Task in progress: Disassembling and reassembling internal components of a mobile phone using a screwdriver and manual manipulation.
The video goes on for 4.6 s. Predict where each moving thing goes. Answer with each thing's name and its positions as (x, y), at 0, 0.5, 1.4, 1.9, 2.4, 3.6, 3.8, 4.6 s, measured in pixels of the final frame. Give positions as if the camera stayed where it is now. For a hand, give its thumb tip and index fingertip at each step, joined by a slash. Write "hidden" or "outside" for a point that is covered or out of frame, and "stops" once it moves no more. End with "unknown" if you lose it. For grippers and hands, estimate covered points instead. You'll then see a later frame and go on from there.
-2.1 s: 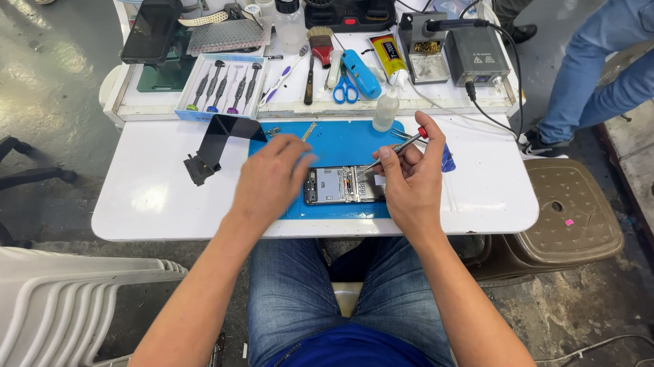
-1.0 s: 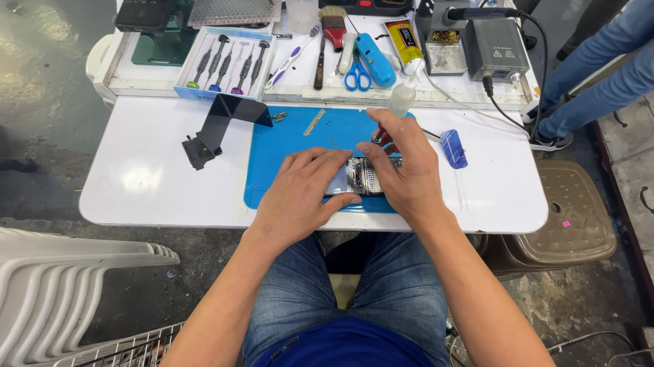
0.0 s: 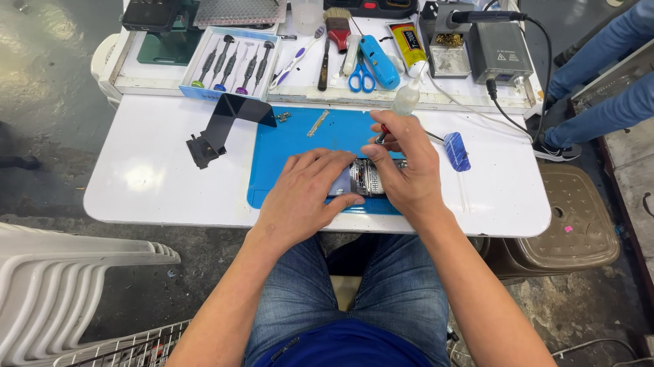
red-capped precision screwdriver: (381, 137) (381, 136) (389, 135) (387, 138) (392, 142) (415, 137) (418, 136) (399, 159)
left hand: (359, 199)/(355, 157) (360, 200)/(355, 161) (360, 201)/(357, 163) (360, 201)/(357, 163) (361, 195)/(356, 160) (342, 119)/(343, 120) (337, 118)/(341, 119) (355, 197)/(353, 162)
right hand: (368, 143)/(378, 110) (370, 144)/(372, 111) (381, 141)/(382, 108) (382, 141)/(383, 108) (382, 154)/(398, 111) (407, 141)/(446, 98) (409, 140)/(450, 98) (381, 168)/(403, 129)

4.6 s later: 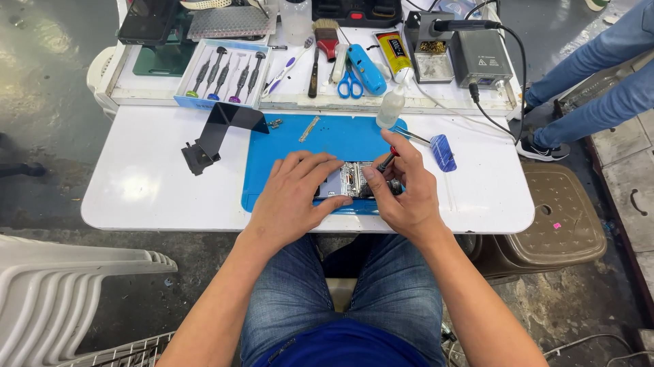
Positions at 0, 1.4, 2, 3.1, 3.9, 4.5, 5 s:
red-capped precision screwdriver: (386, 161) (372, 174) (376, 170) (382, 171) (406, 167) stops
left hand: (345, 199)/(343, 165) (344, 200)/(339, 165) (344, 201)/(339, 165) (346, 200)/(345, 186) (338, 158)/(331, 167) (325, 128)/(320, 130) (327, 132)/(323, 134)
right hand: (370, 171)/(388, 133) (365, 177)/(368, 151) (375, 173)/(370, 150) (372, 182)/(389, 140) (397, 172)/(433, 130) (395, 170)/(428, 127) (394, 172)/(424, 129)

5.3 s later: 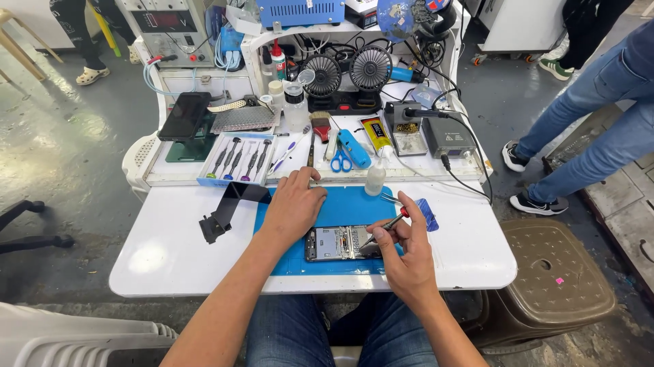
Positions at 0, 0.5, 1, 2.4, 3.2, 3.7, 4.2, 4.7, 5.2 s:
red-capped precision screwdriver: (385, 226) (387, 228) (388, 226) (380, 212) (379, 208) stops
left hand: (322, 198)/(322, 198) (331, 214)/(336, 207) (332, 239)/(333, 234) (334, 240)/(333, 231) (337, 237)/(339, 229) (350, 239)/(349, 222) (352, 241)/(351, 222) (351, 241)/(351, 221) (340, 231)/(342, 226)
right hand: (379, 230)/(400, 193) (381, 231)/(403, 194) (382, 230)/(404, 194) (372, 218)/(394, 182) (374, 212)/(393, 179) (375, 210)/(394, 180) (374, 208)/(394, 178) (370, 210)/(389, 181) (375, 210)/(395, 180)

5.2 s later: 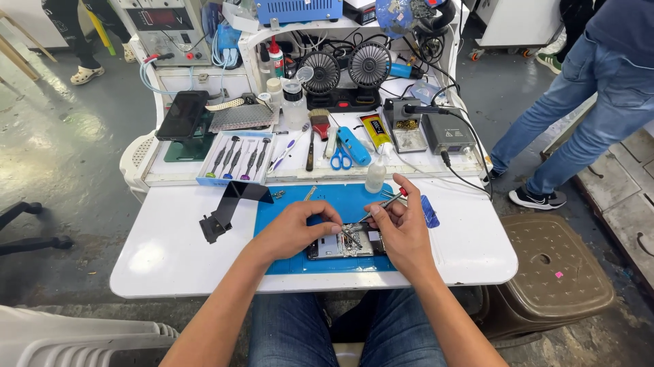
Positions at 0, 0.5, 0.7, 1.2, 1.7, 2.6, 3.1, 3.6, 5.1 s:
red-capped precision screwdriver: (383, 205) (383, 207) (383, 206) (388, 207) (392, 210) (413, 202) (413, 185) (400, 184) (404, 185)
thin metal bracket strip: (348, 236) (333, 194) (333, 196) (337, 192) (335, 194) stops
left hand: (341, 229)/(343, 225) (329, 197)/(327, 196) (324, 205)/(323, 205) (317, 194)/(322, 189) (320, 199)/(322, 198) (352, 261)/(344, 228) (352, 263)/(344, 227) (351, 263)/(346, 228) (345, 258)/(344, 226)
right hand: (375, 208)/(395, 177) (376, 209)/(397, 179) (377, 207)/(396, 178) (385, 209)/(408, 176) (390, 209)/(415, 176) (406, 204)/(420, 186) (421, 192)/(417, 186) (406, 186)/(404, 180) (356, 255)/(353, 230)

